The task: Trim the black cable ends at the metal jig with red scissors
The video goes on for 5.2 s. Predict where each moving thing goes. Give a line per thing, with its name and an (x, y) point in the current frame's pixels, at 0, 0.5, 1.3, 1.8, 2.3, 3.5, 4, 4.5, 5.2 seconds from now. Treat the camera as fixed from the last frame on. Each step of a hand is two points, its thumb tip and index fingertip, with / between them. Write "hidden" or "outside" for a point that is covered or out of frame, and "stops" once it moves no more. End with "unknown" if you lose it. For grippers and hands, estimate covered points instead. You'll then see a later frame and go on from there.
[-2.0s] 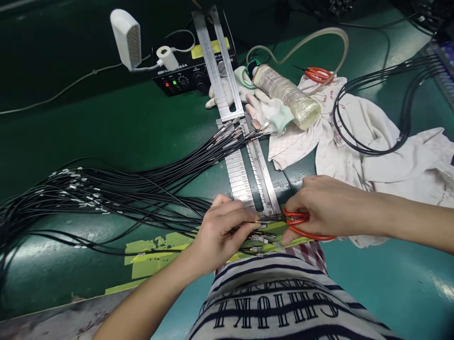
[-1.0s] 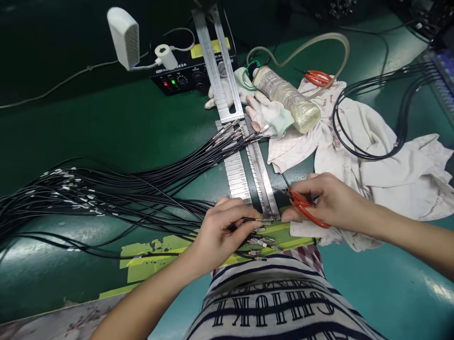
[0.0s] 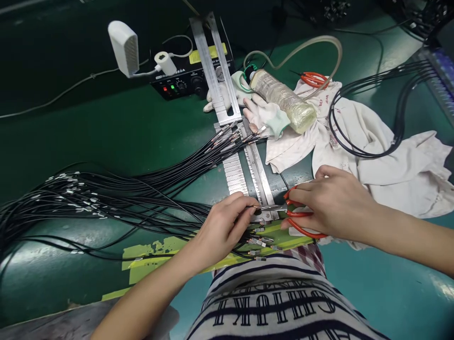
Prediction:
red-handled scissors: (294, 212) (290, 211) (284, 177) (258, 209) (257, 208) (256, 210) (256, 210) (257, 210) (254, 213)
thick bunch of black cables: (150, 179) (150, 179) (150, 179) (147, 182) (125, 182) (42, 193) (53, 188) (66, 184) hidden
thin bunch of black cables: hidden hidden hidden hidden (143, 179) (143, 179) (143, 179) (143, 179) (132, 192)
black cable with metal tip: (255, 207) (253, 209) (229, 204) hidden hidden hidden hidden hidden hidden
left hand: (254, 209)/(261, 211) (253, 210)/(259, 213) (231, 202)/(236, 203) (196, 167)/(191, 162) (179, 143)/(183, 148) (80, 129)/(72, 133) unknown
right hand: (284, 217)/(305, 207) (289, 211)/(304, 208) (267, 188)/(286, 188) (255, 214)/(249, 209) (257, 212)/(249, 211) (251, 213)/(256, 215) (250, 213)/(254, 214) (244, 221)/(259, 216) (243, 227)/(257, 216)

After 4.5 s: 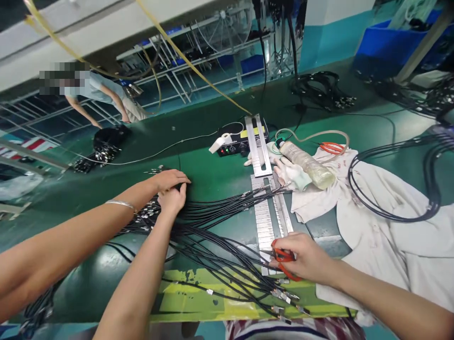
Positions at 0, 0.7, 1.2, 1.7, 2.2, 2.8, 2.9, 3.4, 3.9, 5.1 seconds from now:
red-handled scissors: (282, 257) (278, 259) (278, 262) (285, 256) (298, 246) (312, 220) (310, 221) (308, 232) (309, 242) (309, 246)
thin bunch of black cables: (201, 212) (191, 221) (191, 226) (192, 230) (201, 225) stops
black cable with metal tip: hidden hidden hidden hidden hidden (279, 220) (281, 225) (277, 235) (278, 240) (278, 241)
left hand: (191, 186)/(186, 182) (235, 217)/(228, 208) (234, 208)/(230, 211) (238, 207)/(236, 209) (257, 208)/(257, 210) (282, 223)/(285, 222) (283, 227)/(286, 229) (284, 238)/(285, 241) (283, 242)/(284, 247) (283, 242)/(284, 247)
right hand: (270, 266)/(283, 264) (267, 272)/(281, 264) (275, 270)/(284, 267) (273, 272)/(287, 267) (281, 266)/(289, 258) (293, 229)/(302, 222) (291, 233)/(299, 225) (296, 242)/(317, 236) (300, 248)/(320, 243) (299, 252)/(320, 248)

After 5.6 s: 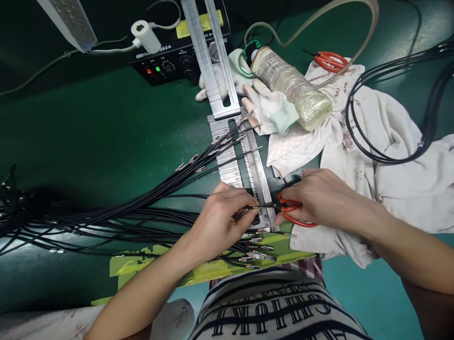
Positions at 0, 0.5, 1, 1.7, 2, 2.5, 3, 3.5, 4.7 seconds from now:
red-handled scissors: (287, 206) (288, 207) (299, 189) (293, 197) (290, 200) (290, 202) (293, 200) (290, 201) (294, 187)
black cable with metal tip: (250, 207) (252, 207) (252, 192) (256, 199) (256, 202) (257, 203) (257, 204) (255, 204) (249, 224)
left hand: (256, 208)/(258, 212) (258, 207)/(261, 211) (251, 198)/(258, 191) (255, 202)/(260, 202) (256, 204)/(259, 206) (256, 206)/(260, 207) (253, 206)/(259, 207) (253, 207)/(258, 207) (254, 213)/(260, 216)
right hand: (274, 217)/(302, 207) (283, 206)/(300, 206) (280, 207)/(315, 194) (281, 203)/(307, 198) (280, 202)/(306, 200) (281, 206)/(306, 202) (280, 211)/(310, 202) (277, 210)/(299, 200) (280, 201)/(314, 190)

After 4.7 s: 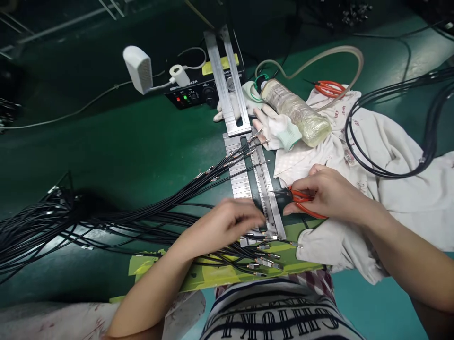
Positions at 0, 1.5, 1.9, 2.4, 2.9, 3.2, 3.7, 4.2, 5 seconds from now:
red-handled scissors: (298, 197) (297, 205) (297, 206) (297, 207) (297, 208) (295, 210) (295, 212) (302, 197) (301, 197)
left hand: (261, 220)/(267, 223) (269, 208)/(272, 211) (269, 208)/(272, 210) (271, 210)/(271, 212) (269, 214)/(272, 216) (271, 217)/(271, 221) (272, 217)/(272, 221) (272, 209)/(272, 203) (270, 203)/(275, 207)
right hand: (285, 209)/(317, 200) (293, 207)/(311, 204) (293, 204)/(310, 205) (287, 218)/(311, 209) (286, 226)/(311, 210) (284, 222)/(307, 209) (285, 219)/(306, 209) (285, 211)/(316, 200) (288, 206)/(313, 200)

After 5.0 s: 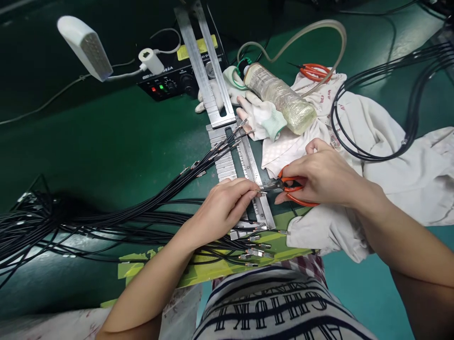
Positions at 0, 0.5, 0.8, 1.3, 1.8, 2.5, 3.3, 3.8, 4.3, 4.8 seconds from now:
red-handled scissors: (288, 186) (287, 193) (289, 193) (288, 195) (286, 193) (290, 183) (265, 187) (246, 190) (240, 197) (242, 198)
black cable with metal tip: (258, 191) (258, 197) (258, 196) (258, 197) (257, 197) (215, 205) hidden hidden hidden hidden
black cable with metal tip: hidden hidden hidden hidden hidden hidden (180, 190) (203, 202) (205, 207) (207, 208)
left hand: (256, 194)/(262, 198) (258, 198)/(260, 204) (258, 196)/(260, 200) (255, 198)/(261, 199) (256, 198)/(260, 201) (216, 205)/(220, 210) (175, 192)/(188, 191) (206, 203)/(212, 201) (210, 208)/(214, 210) (210, 208)/(213, 208)
right hand: (275, 195)/(301, 188) (279, 199)/(299, 192) (281, 198)/(300, 194) (277, 207)/(305, 197) (274, 215)/(302, 196) (273, 196)/(298, 187) unknown

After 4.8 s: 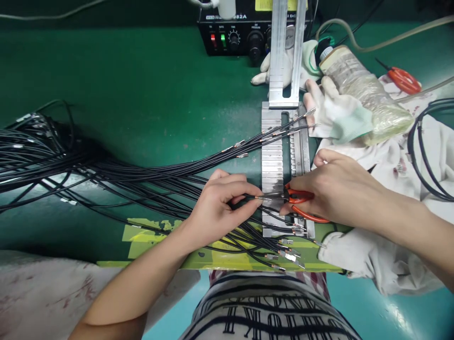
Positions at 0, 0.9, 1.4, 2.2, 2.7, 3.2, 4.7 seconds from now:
red-handled scissors: (297, 197) (304, 192) (297, 193) (315, 190) (314, 182) (271, 150) (261, 159)
black cable with metal tip: hidden hidden hidden hidden (215, 144) (207, 152) (218, 167)
left hand: (260, 198)/(262, 198) (257, 192)/(262, 188) (257, 194)/(261, 193) (253, 191)/(257, 192) (213, 145)/(219, 148) (214, 155)/(220, 153) (226, 169)/(231, 169)
right hand: (281, 203)/(312, 201) (287, 198)/(318, 194) (288, 198)/(312, 191) (296, 201)/(330, 194) (291, 192)/(325, 193) (246, 164)/(279, 157) (246, 175)/(277, 164)

